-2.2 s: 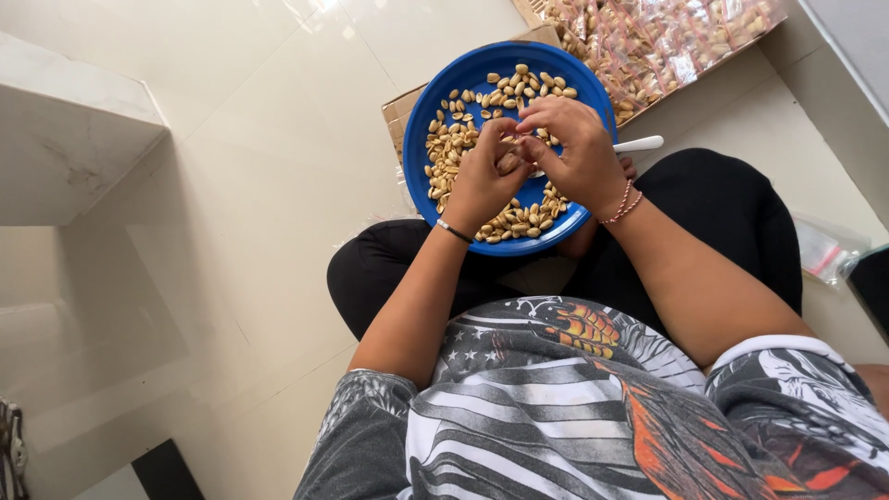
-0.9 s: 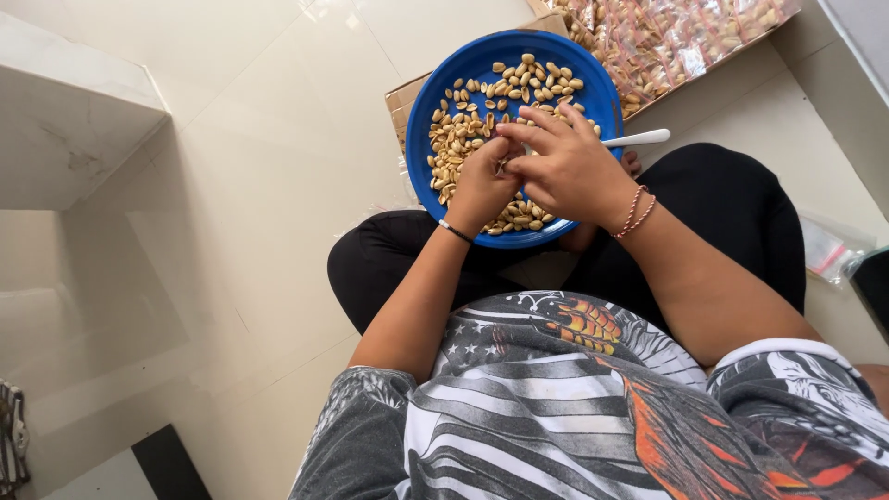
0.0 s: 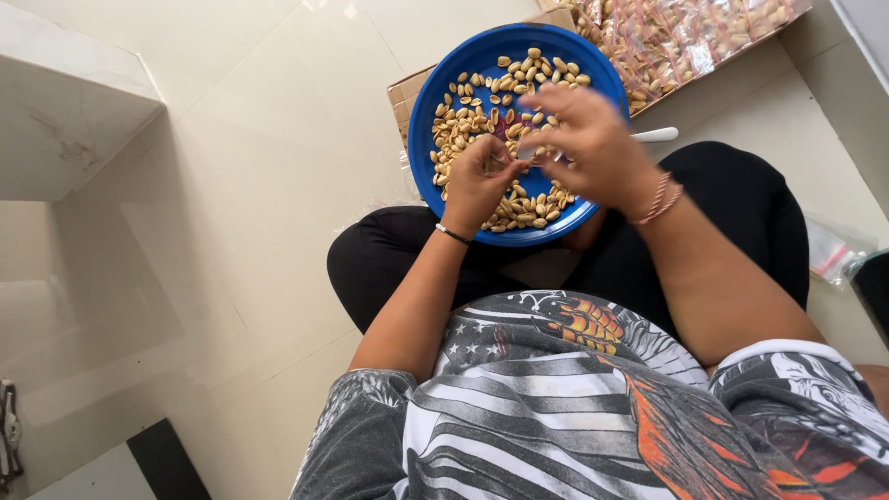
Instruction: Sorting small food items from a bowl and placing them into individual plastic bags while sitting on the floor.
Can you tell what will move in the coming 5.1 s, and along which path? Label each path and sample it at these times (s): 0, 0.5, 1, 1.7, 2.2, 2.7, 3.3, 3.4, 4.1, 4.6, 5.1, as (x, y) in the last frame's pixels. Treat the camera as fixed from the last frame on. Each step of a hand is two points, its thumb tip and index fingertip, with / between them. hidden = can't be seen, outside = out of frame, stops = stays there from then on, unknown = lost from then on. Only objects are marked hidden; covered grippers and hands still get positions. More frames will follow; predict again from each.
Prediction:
metal spoon: (639, 136) (581, 127) (572, 112) (581, 114) (524, 132) (541, 133) (624, 99) (641, 102) (662, 107) stops
small clear zip bag: (499, 164) (467, 160) (466, 164) (475, 155) (482, 154) (486, 150) (490, 152) (491, 148) (539, 140) (556, 136) (557, 127)
left hand: (525, 164)/(505, 164) (490, 155)/(471, 151) (487, 157)/(471, 157) (472, 158)/(476, 143) (486, 162)/(483, 141) (486, 155)/(485, 139) (510, 151)/(492, 140) (516, 148)/(496, 135) (562, 161)/(555, 65) (563, 156)/(556, 131) (565, 151)/(558, 131)
right hand: (537, 157)/(526, 149) (634, 111)/(634, 100) (615, 80)/(619, 86) (631, 64)/(628, 74) (547, 97)/(563, 107) (565, 107)/(579, 114) (688, 43)/(685, 58) (714, 53)/(708, 67) (561, 154)/(552, 136) (571, 140)/(571, 132) (572, 128)/(588, 119)

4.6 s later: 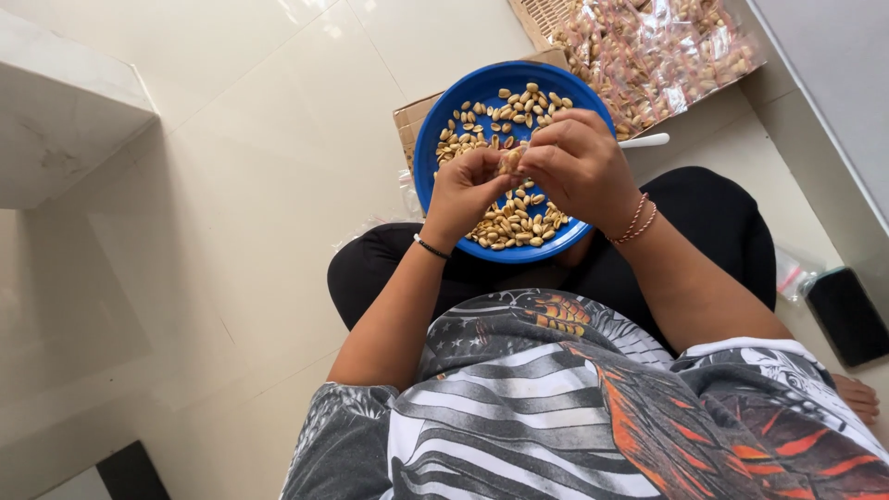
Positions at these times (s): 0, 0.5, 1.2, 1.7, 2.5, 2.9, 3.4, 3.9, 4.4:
small clear zip bag: (510, 162) (509, 155) (503, 162) (503, 159) (507, 163) (503, 167) (506, 164) (498, 161) outside
left hand: (519, 181)/(513, 158) (519, 177)/(513, 159) (515, 174)/(510, 148) (518, 164)/(507, 138) (510, 164)/(508, 153) (509, 161)/(512, 161) (514, 178)/(508, 154) (506, 183)/(481, 136) (425, 168)/(419, 117)
right hand: (519, 168)/(521, 160) (520, 157)/(533, 149) (531, 171)/(528, 157) (521, 171)/(524, 165) (518, 162)/(521, 162) (516, 165)/(516, 166) (516, 170)/(523, 168) (517, 166)/(525, 152) outside

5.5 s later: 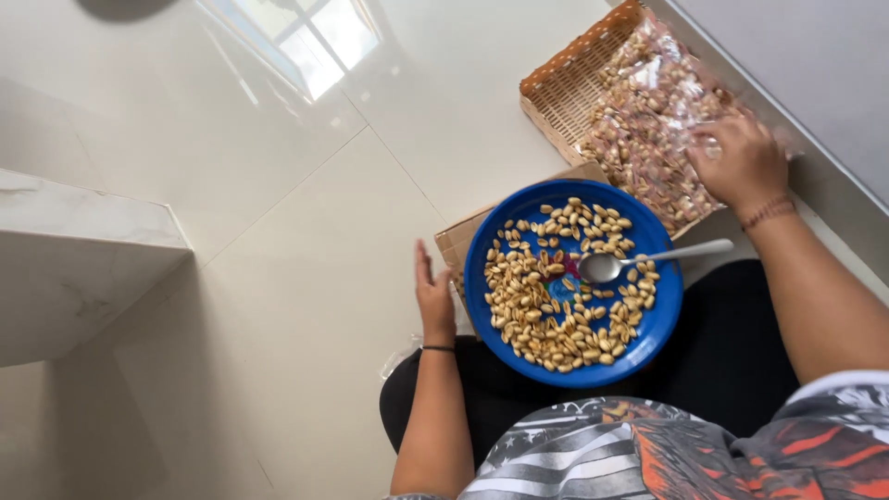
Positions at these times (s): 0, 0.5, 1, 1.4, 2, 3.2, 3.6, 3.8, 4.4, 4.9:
small clear zip bag: hidden hidden hidden hidden (437, 269) (404, 283) (431, 319) (532, 322) (550, 339) (549, 340)
left hand: (449, 272)/(420, 243) (455, 292)/(442, 282) (432, 261)/(428, 270) (416, 288)/(414, 273) (454, 290)/(442, 262) (394, 276)/(398, 276) (424, 307)/(425, 310) (530, 317)/(520, 319) (547, 343)/(547, 340) (546, 351)/(552, 332)
right hand: (696, 149)/(697, 136) (762, 205)/(761, 200) (758, 209)/(752, 211) (770, 205)/(763, 207) (776, 208)/(768, 211) (765, 203)/(757, 206) (711, 230)/(710, 230) (557, 349)/(560, 326) (563, 335)/(565, 335) (568, 347)/(567, 349)

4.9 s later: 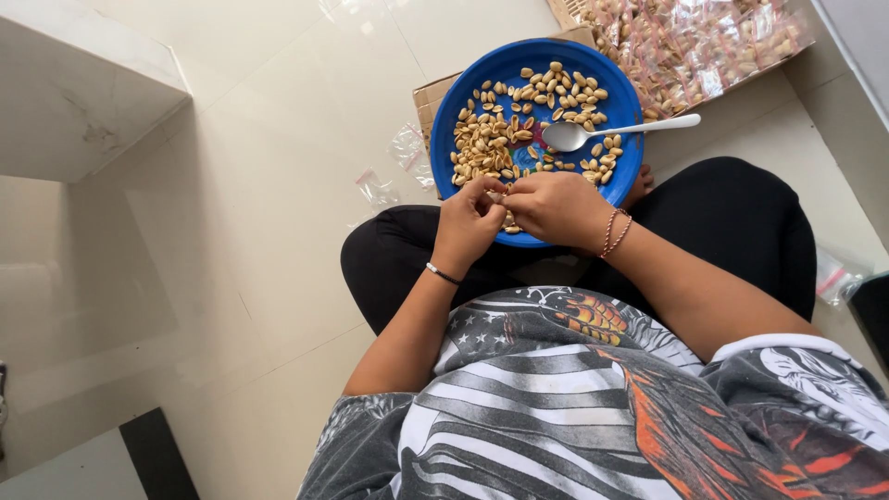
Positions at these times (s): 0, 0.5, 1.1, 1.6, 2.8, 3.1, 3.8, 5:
metal spoon: (618, 129) (618, 129) (612, 136) (592, 127) (567, 56) (530, 119) (573, 77) (602, 92)
small clear zip bag: (499, 199) (498, 202) (477, 187) (447, 175) (429, 181) (427, 177) (491, 140) (498, 123)
left hand: (496, 212)/(504, 194) (510, 212)/(512, 174) (501, 199)/(479, 166) (475, 184)/(447, 155) (454, 192)/(426, 160) (454, 187)/(424, 155) (510, 151)/(488, 111) (517, 136)/(496, 96)
right hand: (514, 204)/(514, 206) (510, 203)/(511, 198) (595, 131)/(597, 119) (616, 129)/(625, 126) (584, 45)/(574, 48) (533, 113)/(521, 124) (584, 60)/(573, 73) (619, 90)/(609, 85)

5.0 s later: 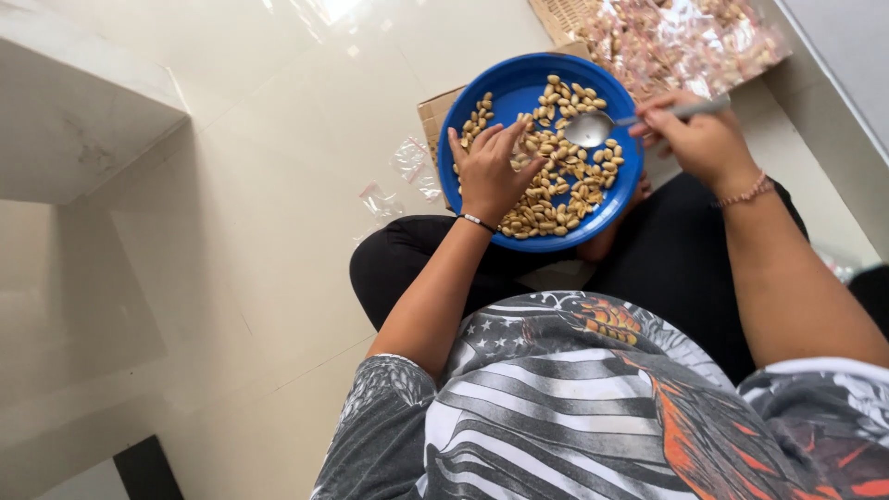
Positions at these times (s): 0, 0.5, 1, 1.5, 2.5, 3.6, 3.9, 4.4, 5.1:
metal spoon: (642, 118) (631, 176) (629, 173) (629, 173) (629, 173) (629, 173) (631, 164) (658, 109) (727, 23)
small clear zip bag: (525, 147) (528, 136) (541, 148) (564, 166) (563, 173) (517, 145) (527, 105) (504, 83) (535, 94)
left hand: (544, 160)/(523, 121) (550, 153)/(528, 114) (570, 162)/(553, 122) (586, 182)/(582, 138) (573, 185)/(575, 162) (544, 141)/(528, 147) (560, 99)/(537, 106) (538, 71)/(517, 73) (553, 81)/(542, 80)
right hand: (653, 114)/(641, 110) (643, 222)/(628, 183) (652, 175)/(630, 151) (585, 166)/(580, 164) (565, 181)/(570, 178) (677, 233)/(632, 188) (649, 229)/(632, 206) (719, 108)/(692, 116) outside/(776, 38)

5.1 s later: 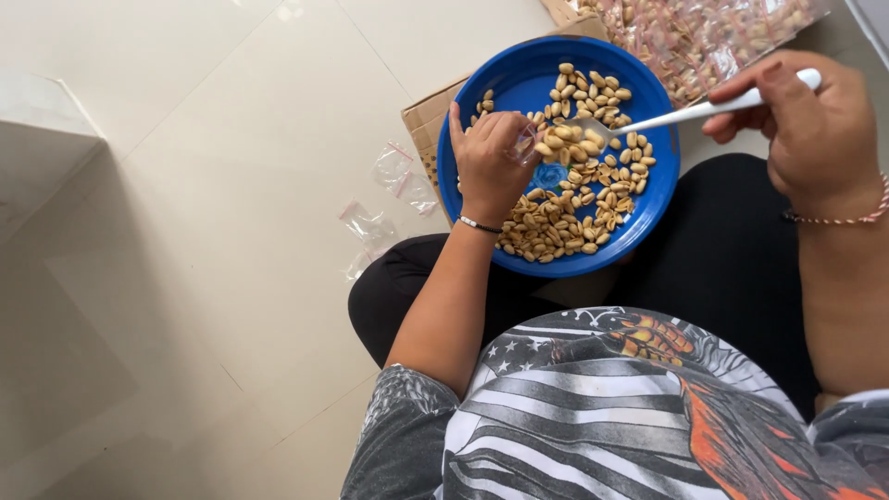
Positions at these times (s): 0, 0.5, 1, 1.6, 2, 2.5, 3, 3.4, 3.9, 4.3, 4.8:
metal spoon: (681, 114) (596, 141) (606, 118) (621, 135) (589, 151) (625, 143) (671, 109) (598, 121) (600, 120) (641, 157) (591, 167)
small clear zip bag: (524, 144) (531, 155) (528, 154) (527, 154) (525, 163) (516, 150) (517, 148) (527, 156) (522, 154) (510, 147) (530, 168)
left hand: (539, 132)/(529, 133) (533, 148)/(537, 133) (547, 158)/(535, 136) (543, 160)/(541, 139) (549, 164)/(545, 146) (552, 144)/(528, 147) (538, 137)/(520, 143) (537, 155)/(525, 134) (535, 155)/(529, 133) (546, 155)/(537, 146) (524, 143)/(556, 116)
right hand: (765, 64)/(726, 94) (578, 154)/(617, 137) (591, 120)/(635, 110) (614, 143)/(640, 130) (581, 163)/(616, 151) (676, 105)/(662, 130) (759, 47)/(719, 77) (599, 94)/(623, 96) (605, 99)/(636, 98) (694, 148)/(681, 148) (586, 175)/(579, 148)

